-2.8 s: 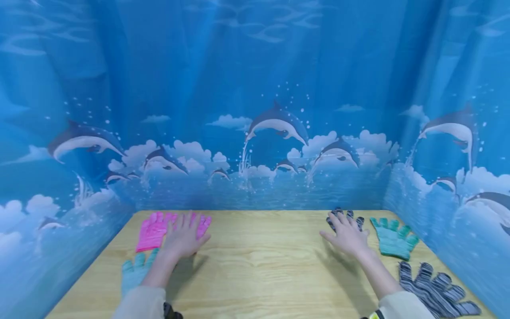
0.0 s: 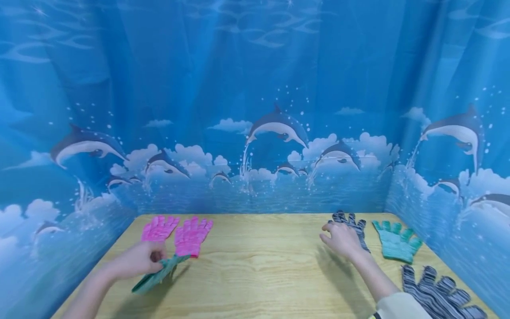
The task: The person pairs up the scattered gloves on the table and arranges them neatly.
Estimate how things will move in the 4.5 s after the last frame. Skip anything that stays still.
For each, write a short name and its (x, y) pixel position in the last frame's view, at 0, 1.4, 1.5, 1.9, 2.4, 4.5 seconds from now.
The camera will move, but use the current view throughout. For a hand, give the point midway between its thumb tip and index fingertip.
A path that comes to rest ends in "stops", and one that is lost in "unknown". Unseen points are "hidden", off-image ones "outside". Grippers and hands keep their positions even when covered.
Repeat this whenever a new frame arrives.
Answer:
teal knit glove: (159, 275) (245, 222) (249, 222) (253, 227) (245, 230) (241, 242)
teal knit glove: (397, 243) (397, 243) (397, 243) (391, 236) (389, 234) (293, 211)
left hand: (164, 267) (242, 222) (245, 224) (251, 231) (254, 238) (234, 265)
right hand: (321, 233) (389, 251) (388, 251) (390, 255) (390, 246) (300, 207)

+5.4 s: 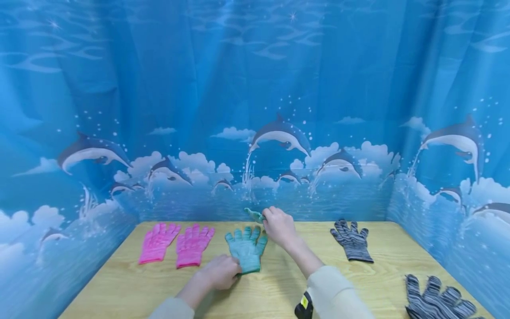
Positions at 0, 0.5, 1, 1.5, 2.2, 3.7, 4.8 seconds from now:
teal knit glove: (257, 215) (246, 249) (244, 243) (243, 246) (244, 248) (245, 249) (247, 252)
left hand: (236, 279) (233, 281) (231, 282) (231, 267) (237, 272) (235, 273) (229, 248)
right hand: (262, 220) (245, 240) (237, 256) (239, 261) (248, 267) (252, 267) (264, 241)

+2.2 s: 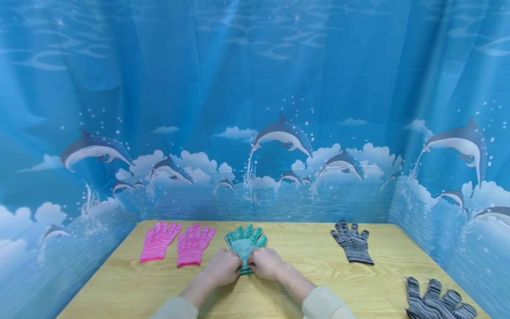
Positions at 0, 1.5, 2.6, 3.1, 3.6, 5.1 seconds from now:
left hand: (237, 272) (235, 273) (229, 248) (232, 248) (233, 248) (236, 255)
right hand: (249, 267) (253, 267) (265, 241) (260, 247) (258, 252) (263, 252)

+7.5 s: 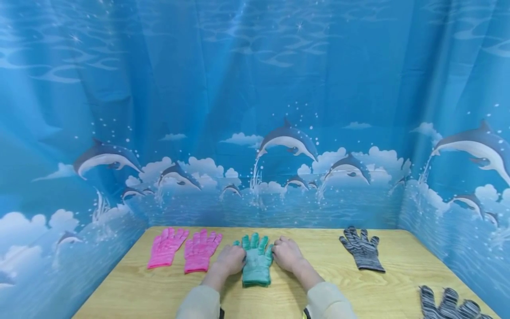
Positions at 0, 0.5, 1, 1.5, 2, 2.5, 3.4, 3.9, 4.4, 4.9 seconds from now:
right hand: (272, 255) (264, 249) (265, 252) (266, 251) (262, 253) (263, 253) (262, 247) (261, 249) (261, 251) (263, 255)

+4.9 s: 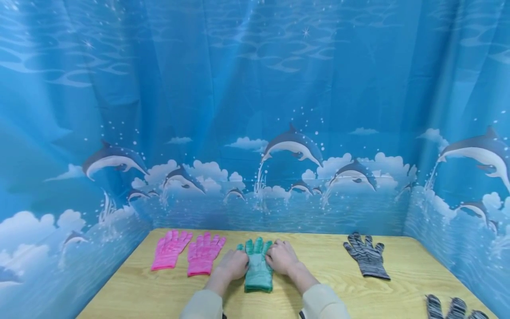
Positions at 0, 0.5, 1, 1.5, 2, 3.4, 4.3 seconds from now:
left hand: (246, 268) (245, 268) (246, 267) (245, 267) (245, 267) (253, 258) (255, 258)
right hand: (266, 260) (266, 259) (255, 256) stops

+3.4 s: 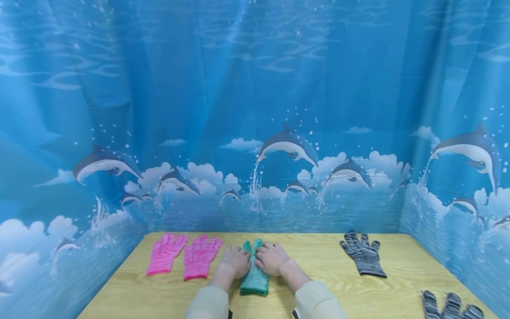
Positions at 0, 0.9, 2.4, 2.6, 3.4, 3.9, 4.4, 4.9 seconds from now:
left hand: (250, 260) (252, 259) (248, 286) (248, 284) (244, 287) (194, 262) (165, 269) (165, 278)
right hand: (253, 259) (255, 260) (257, 282) (257, 283) (258, 292) (232, 279) (201, 277) (199, 286)

